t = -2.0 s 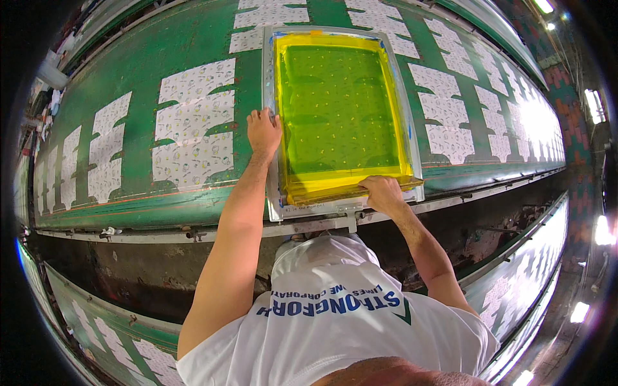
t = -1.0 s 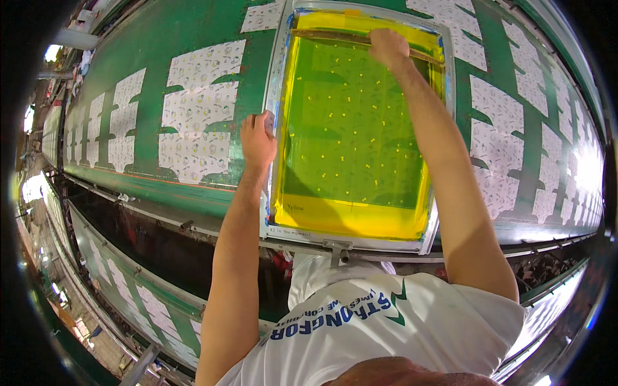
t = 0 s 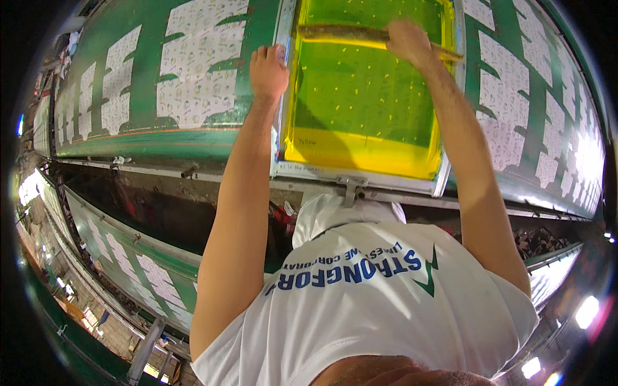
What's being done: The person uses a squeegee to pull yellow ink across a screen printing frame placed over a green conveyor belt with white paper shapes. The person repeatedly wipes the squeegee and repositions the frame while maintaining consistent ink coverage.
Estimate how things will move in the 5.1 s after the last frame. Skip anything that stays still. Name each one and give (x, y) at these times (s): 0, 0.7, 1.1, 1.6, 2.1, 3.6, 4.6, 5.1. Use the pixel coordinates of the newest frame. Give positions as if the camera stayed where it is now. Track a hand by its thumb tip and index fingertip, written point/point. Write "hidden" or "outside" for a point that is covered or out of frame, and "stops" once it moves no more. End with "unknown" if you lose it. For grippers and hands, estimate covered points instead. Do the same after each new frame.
screen printing frame with yellow mesh: (367, 77) (370, 78) (370, 80) (355, 74) (375, 74) (477, 106) (492, 122) (495, 116)
wooden squeegee: (380, 39) (372, 148) (360, 169) (363, 178) (363, 178) (363, 178) (484, 185) (489, 119)
left hand: (277, 59)/(278, 45) (295, 51)/(282, 42) (287, 51)/(275, 42) (275, 53)/(264, 43) (271, 55)/(261, 48) (436, 84)/(432, 71) (451, 86)/(444, 74) (447, 84)/(448, 79)
right hand: (391, 43)/(393, 38) (386, 158)/(376, 141) (371, 180)/(367, 163) (437, 149)/(451, 135) (440, 140)/(450, 132) (517, 168)/(528, 160) (494, 193)/(493, 179) (499, 133)/(497, 118)

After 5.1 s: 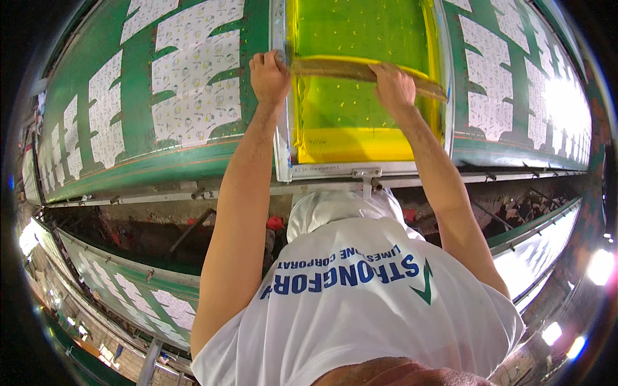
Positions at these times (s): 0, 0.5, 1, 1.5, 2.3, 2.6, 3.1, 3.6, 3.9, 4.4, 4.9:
wooden squeegee: (369, 73) outside outside outside (332, 57) (353, 91) (366, 139) (369, 52) outside outside outside
left hand: (277, 59)/(276, 52) (270, 64)/(270, 57) (270, 66)/(268, 56) (270, 66)/(270, 57) (268, 69)/(271, 53) (270, 66)/(274, 52) (271, 59)/(272, 49) (268, 64)/(269, 55) (267, 66)/(266, 59) (265, 70)/(265, 60) (268, 66)/(268, 58)
right hand: (382, 85)/(372, 68) outside outside outside (346, 49)/(337, 48) (361, 88)/(358, 86) (373, 146)/(371, 137) (382, 54)/(381, 52) outside outside outside

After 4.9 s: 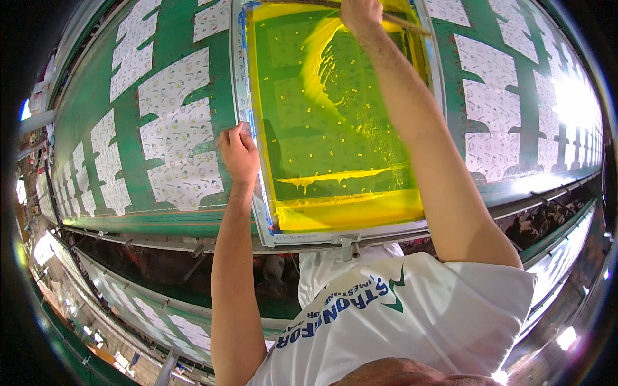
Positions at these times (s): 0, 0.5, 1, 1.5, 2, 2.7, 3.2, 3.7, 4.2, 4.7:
screen printing frame with yellow mesh: (336, 108) (339, 119) (339, 124) (343, 115) (340, 116) (345, 125) (347, 135) (342, 124) (331, 119) (336, 127)
wooden squeegee: (346, 7) (372, 97) (367, 180) (359, 172) (344, 20) (353, 157) (357, 199) (356, 211) (351, 218) (353, 229)
left hand: (243, 133)/(242, 124) (246, 123)/(245, 117) (249, 118)/(246, 112) (247, 120)/(246, 113) (243, 130)/(242, 122) (243, 128)/(243, 114) (263, 117)/(245, 108) (252, 116)/(237, 109) (245, 118)/(231, 113) (246, 123)/(232, 117)
right hand: (345, 5)/(346, 5) (375, 105)/(378, 102) (372, 190)/(371, 182) (371, 185)/(359, 167) (348, 25)/(346, 20) (361, 163)/(360, 157) (367, 206)/(362, 199) (354, 219)/(353, 213) (351, 231)/(345, 222) (447, 171)/(445, 170)

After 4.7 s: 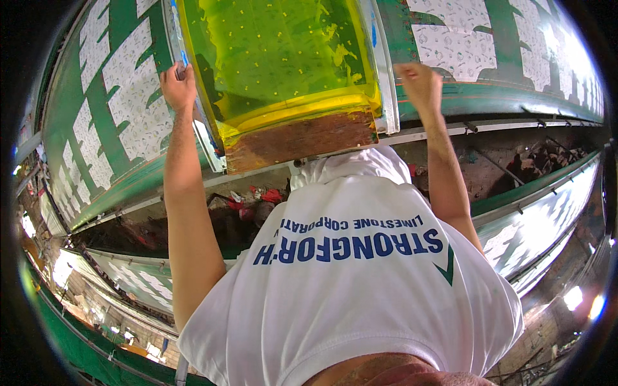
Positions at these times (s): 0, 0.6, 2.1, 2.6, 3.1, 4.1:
screen printing frame with yellow mesh: (278, 50) (279, 45) (430, 36) (440, 38) stops
wooden squeegee: (301, 142) (301, 142) (301, 142) (450, 108) (455, 103) (454, 98)
left hand: (190, 66)/(178, 65) (186, 67)/(176, 66) (357, 13)/(340, 3) (363, 10)/(351, 7) (366, 5)/(355, 2) (365, 5)/outside
right hand: (399, 67)/(399, 69) (377, 70)/(391, 66) (504, 87)/(504, 83) (477, 120)/(468, 109) (481, 113)/(471, 102) (473, 101)/(464, 87)

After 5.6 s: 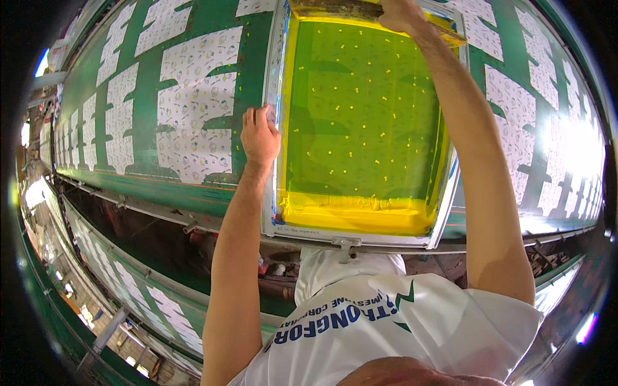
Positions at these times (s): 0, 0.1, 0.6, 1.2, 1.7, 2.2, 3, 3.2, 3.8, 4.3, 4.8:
screen printing frame with yellow mesh: (363, 116) (363, 113) (361, 134) (366, 133) (365, 127) (354, 118) (386, 126) (431, 137) (496, 159) (479, 154) (489, 159)
wooden squeegee: (380, 14) (388, 8) (376, 79) (363, 198) (354, 225) (355, 231) (355, 231) (355, 231) (355, 231) (355, 231) (473, 217)
left hand: (266, 119)/(266, 106) (265, 117)/(266, 104) (266, 109)/(268, 98) (280, 101)/(272, 91) (275, 100)/(263, 91) (268, 102)/(256, 94) (270, 95)/(261, 87) (319, 86)/(309, 77) (443, 128)/(435, 116) (440, 127)/(433, 116) (450, 126)/(442, 117)
right hand: (383, 19)/(384, 12) (389, 9)/(392, 6) (387, 86)/(388, 82) (373, 209)/(366, 195) (361, 231)/(358, 219) (438, 199)/(438, 201) (457, 191)/(465, 185) (488, 191)/(495, 180) (521, 197)/(527, 190) (512, 215)/(522, 204) (490, 232)/(490, 219)

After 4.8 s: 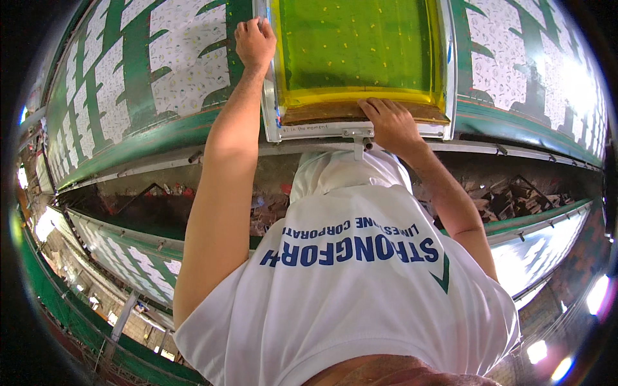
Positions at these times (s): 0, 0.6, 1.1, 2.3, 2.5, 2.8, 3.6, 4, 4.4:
screen printing frame with yellow mesh: (357, 39) (353, 24) (352, 20) (362, 44) (360, 43) (356, 37) (357, 33) (368, 27) (458, 47)
wooden squeegee: (365, 113) (362, 20) outside (366, 97) (367, 101) (363, 118) (367, 128) stops
left hand: (268, 22)/(258, 19) (263, 32)/(260, 21) (258, 37)/(257, 25) (272, 22)/(261, 16) (275, 22)/(259, 16) (267, 22)/(253, 19) (255, 29)/(242, 25) (255, 23)/(243, 22) (366, 6)/outside
right hand: (378, 122)/(365, 103) (364, 27)/(360, 16) outside (377, 103)/(369, 92) (375, 108)/(367, 97) (365, 123)/(361, 112) (438, 79)/(446, 75) (454, 79)/(463, 70) (511, 94)/(514, 90)

